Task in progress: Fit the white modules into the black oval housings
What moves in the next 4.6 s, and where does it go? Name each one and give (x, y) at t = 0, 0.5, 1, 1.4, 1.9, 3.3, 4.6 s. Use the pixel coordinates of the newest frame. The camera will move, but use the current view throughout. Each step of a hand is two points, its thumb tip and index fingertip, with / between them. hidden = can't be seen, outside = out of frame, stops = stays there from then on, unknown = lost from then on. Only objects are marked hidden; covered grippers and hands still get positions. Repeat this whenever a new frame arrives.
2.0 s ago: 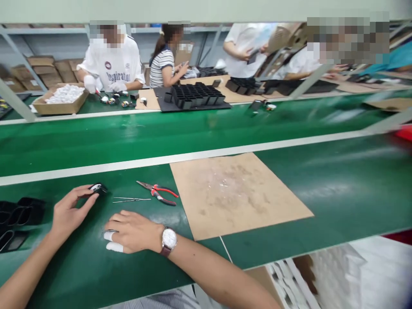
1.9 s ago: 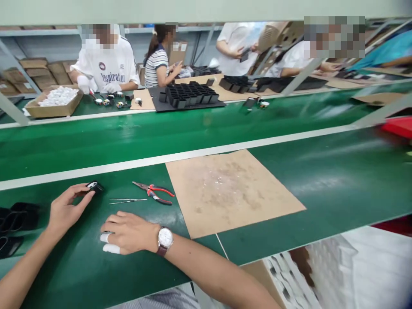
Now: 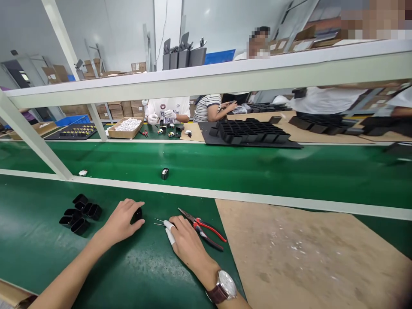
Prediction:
white module with circuit board: (83, 173) (83, 173) (83, 173) (83, 173) (83, 173) (83, 173) (157, 178)
metal tweezers: (164, 224) (160, 230) (159, 231) (160, 229) (160, 230) (168, 221) hidden
left hand: (141, 216)/(144, 202) (148, 223)/(151, 218) (142, 217)/(145, 219) (144, 227)/(147, 225) (147, 228)/(149, 229) (142, 222)/(142, 226) (159, 182)/(159, 174)
right hand: (173, 229)/(166, 227) (167, 231)/(161, 231) (168, 234)/(160, 233) (169, 233)/(160, 230) (168, 234)/(160, 231) (178, 230)/(166, 224) (182, 226)/(174, 215)

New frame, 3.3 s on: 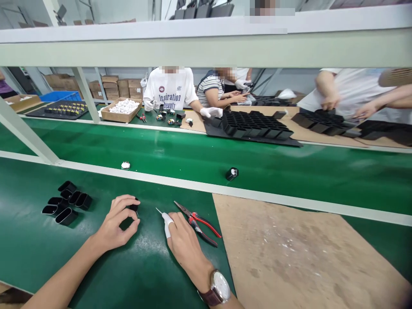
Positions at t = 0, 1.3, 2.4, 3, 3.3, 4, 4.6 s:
black oval housing: (132, 209) (135, 207) hidden hidden hidden (132, 216) (140, 224)
white module with circuit board: (126, 165) (154, 169) (150, 218) (148, 218) (145, 218) (150, 220) (147, 224)
metal tweezers: (164, 215) hidden (176, 222) stops
left hand: (136, 217)/(136, 221) (155, 172)/(156, 164) (147, 222)/(153, 201) (146, 222)/(152, 205) (145, 224)/(150, 205) (133, 226)/(138, 196) (141, 229)/(145, 202)
right hand: (174, 225)/(162, 218) (177, 220)/(170, 209) (155, 232)/(153, 223) (163, 236)/(152, 224) (157, 227)/(151, 213) (158, 227)/(156, 212) (158, 233)/(152, 214)

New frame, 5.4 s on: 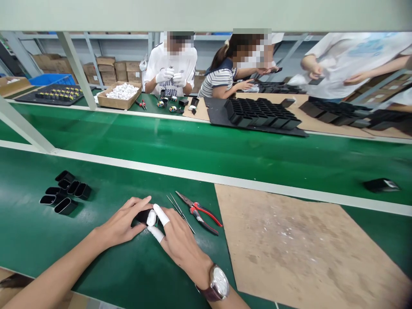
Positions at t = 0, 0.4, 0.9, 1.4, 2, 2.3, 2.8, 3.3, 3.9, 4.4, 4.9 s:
white module with circuit board: (151, 218) (148, 218) (144, 218) (143, 217) (145, 217) (148, 215) stops
metal tweezers: (181, 213) (181, 213) (181, 213) (181, 213) (181, 213) (177, 210) (166, 213) (160, 215) (161, 216) stops
left hand: (143, 221)/(151, 196) (145, 225)/(149, 197) (142, 225)/(147, 196) (143, 223)/(148, 196) (145, 224)/(150, 196) (148, 224)/(154, 197) (150, 232)/(152, 200) stops
right hand: (156, 225)/(155, 203) (152, 230)/(150, 217) (148, 228)/(145, 218) (156, 225)/(146, 219) (157, 224)/(149, 214) (176, 211)/(171, 201) (175, 218)/(166, 214) (172, 224)/(162, 225) (171, 227)/(164, 232) (169, 228)/(164, 235) (170, 228)/(165, 237)

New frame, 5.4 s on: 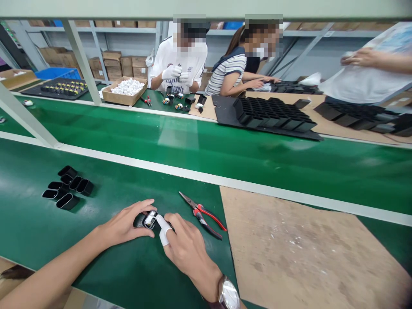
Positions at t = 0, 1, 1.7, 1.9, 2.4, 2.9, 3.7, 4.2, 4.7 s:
black oval housing: (147, 221) (142, 222) (134, 222) (131, 222) (131, 223) (132, 222) (132, 223) (146, 220) (142, 204)
white module with circuit board: (151, 219) (147, 220) (142, 221) (136, 220) (138, 222) (139, 221) (140, 222) (149, 216) hidden
metal tweezers: (162, 221) (161, 222) (180, 214) stops
left hand: (153, 235)/(154, 200) (151, 236)/(155, 201) (149, 230)/(155, 203) (147, 229)/(155, 203) (148, 230)/(155, 203) (148, 230)/(155, 203) (148, 230)/(154, 203) (146, 221)/(151, 216) (139, 194)/(140, 196)
right hand: (170, 228)/(167, 238) (170, 229)/(167, 240) (163, 225)/(153, 213) (154, 231)/(144, 218) (156, 230)/(148, 219) (157, 230)/(149, 217) (157, 231)/(151, 222) (160, 227)/(158, 211) (168, 220)/(161, 208)

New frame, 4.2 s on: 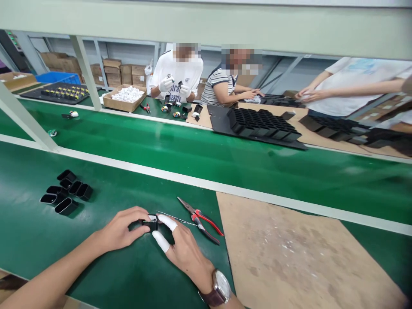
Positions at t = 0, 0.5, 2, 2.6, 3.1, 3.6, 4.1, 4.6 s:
black oval housing: (150, 224) (150, 210) (164, 216) (150, 158) (219, 168) stops
white module with circuit board: (153, 220) hidden (170, 211) (152, 156) (221, 164) stops
black oval housing: (84, 191) (84, 191) (84, 191) (84, 191) (84, 191) (102, 187) (145, 208) (145, 208)
white module with circuit board: (52, 133) (52, 133) (52, 133) (52, 133) (52, 133) (52, 133) (52, 133) (127, 148)
left hand: (147, 226)/(151, 221) (140, 199)/(140, 201) (144, 199)/(143, 189) (144, 157)/(142, 151) (103, 189)/(99, 190) (106, 191)/(104, 198) (141, 187)/(139, 188) (131, 144)/(127, 141)
right hand: (160, 232)/(158, 215) (167, 225)/(161, 213) (161, 235)/(154, 229) (158, 237)/(156, 236) (162, 237)/(152, 234) (162, 238)/(154, 234) (154, 237)/(153, 232) (153, 234)/(156, 234)

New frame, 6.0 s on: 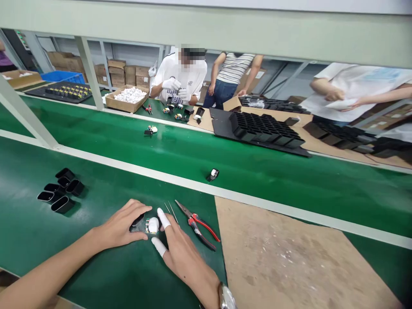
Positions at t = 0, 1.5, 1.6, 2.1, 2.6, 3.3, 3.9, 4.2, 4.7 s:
white module with circuit board: (153, 225) (153, 224) (154, 223) (157, 223) (150, 228) (150, 228) (147, 226) (145, 225) (141, 219)
left hand: (146, 236)/(152, 209) (136, 232)/(147, 202) (137, 228)/(147, 201) (140, 235)/(148, 214) (143, 230)/(153, 212) (143, 230)/(154, 215) (146, 237)/(153, 218) (145, 235)/(152, 221) (141, 226)/(150, 212)
right hand: (162, 234)/(155, 211) (162, 231)/(155, 215) (162, 230)/(156, 215) (164, 231)/(161, 213) (158, 236)/(153, 219) (156, 235)/(151, 218) (150, 239)/(148, 232) (147, 239)/(145, 230) (179, 221)/(173, 219)

